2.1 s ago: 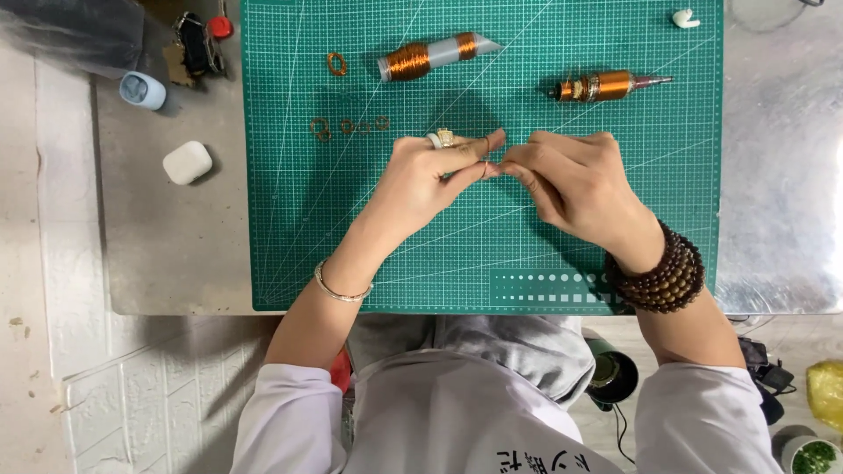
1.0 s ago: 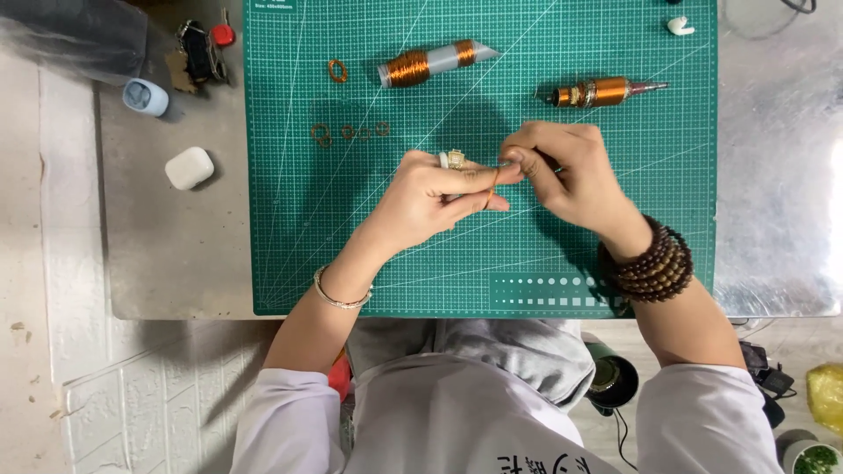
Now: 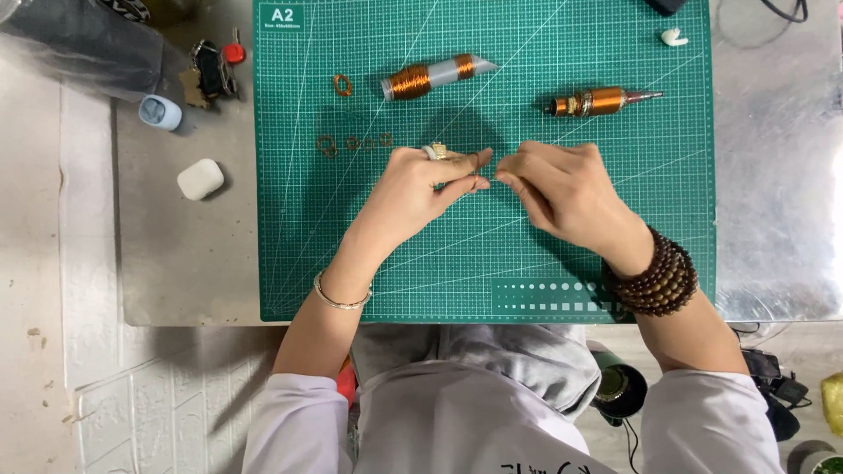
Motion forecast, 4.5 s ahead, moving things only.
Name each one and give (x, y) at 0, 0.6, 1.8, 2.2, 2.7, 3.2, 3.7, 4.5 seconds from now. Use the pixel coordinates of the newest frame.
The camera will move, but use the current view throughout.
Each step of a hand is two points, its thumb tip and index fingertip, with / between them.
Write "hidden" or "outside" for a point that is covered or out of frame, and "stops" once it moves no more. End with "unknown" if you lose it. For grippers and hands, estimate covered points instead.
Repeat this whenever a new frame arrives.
thin copper wire loop: (476, 171) (496, 203) (467, 155) (493, 202) (471, 189) (462, 150) (476, 194) (436, 179)
left hand: (479, 183)/(489, 166) (502, 221)/(511, 198) (470, 165)/(481, 145) (497, 217)/(508, 197) (487, 203)/(498, 176) (462, 155)/(476, 131) (477, 208)/(492, 191) (448, 188)/(472, 161)
right hand: (501, 168)/(492, 173) (515, 151)/(505, 162) (491, 187)/(484, 192) (506, 168)/(502, 177) (490, 165)/(486, 189) (478, 192)/(465, 194) (507, 167)/(503, 178) (468, 181)/(463, 196)

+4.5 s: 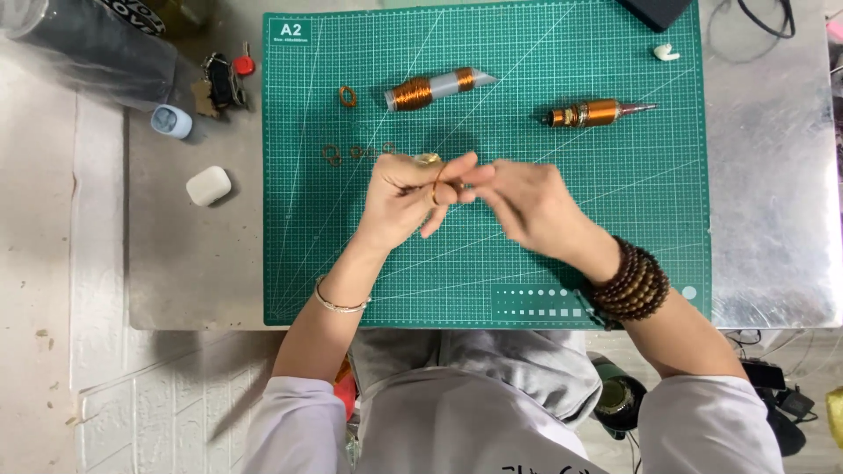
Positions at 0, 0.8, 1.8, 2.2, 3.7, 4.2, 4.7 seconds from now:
thin copper wire loop: (437, 183) (467, 200) (493, 160) (490, 171) (479, 149) stops
left hand: (449, 192)/(472, 166) (472, 212)/(484, 199) (470, 176)/(488, 164) (469, 179)/(483, 173) (476, 153)/(484, 148) stops
right hand: (469, 185)/(464, 200) (494, 175)/(499, 189) (534, 159)/(518, 157) (525, 167)/(509, 166) (513, 150)/(501, 152) (503, 156)/(494, 158) (503, 156)/(491, 159)

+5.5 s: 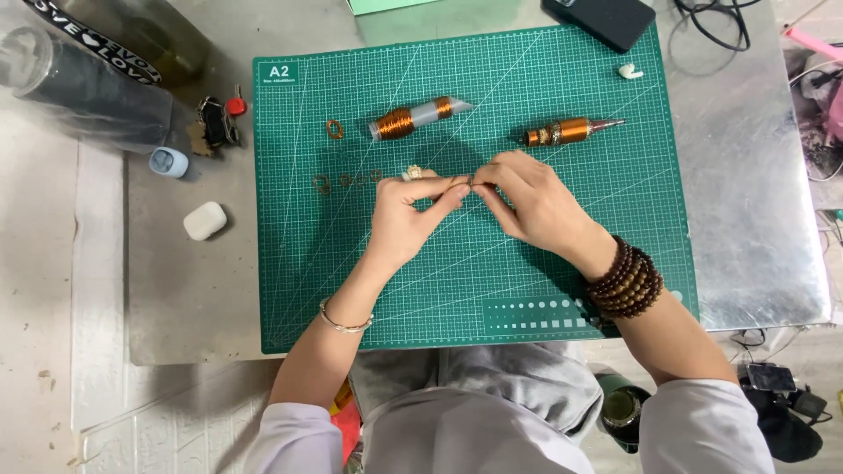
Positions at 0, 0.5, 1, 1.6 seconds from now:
dark smartphone: (599, 16) (599, 16) outside (591, 45)
right hand: (475, 185)/(471, 185) (544, 44)/(536, 48) (574, 4)/outside (641, 21)/(555, 35)

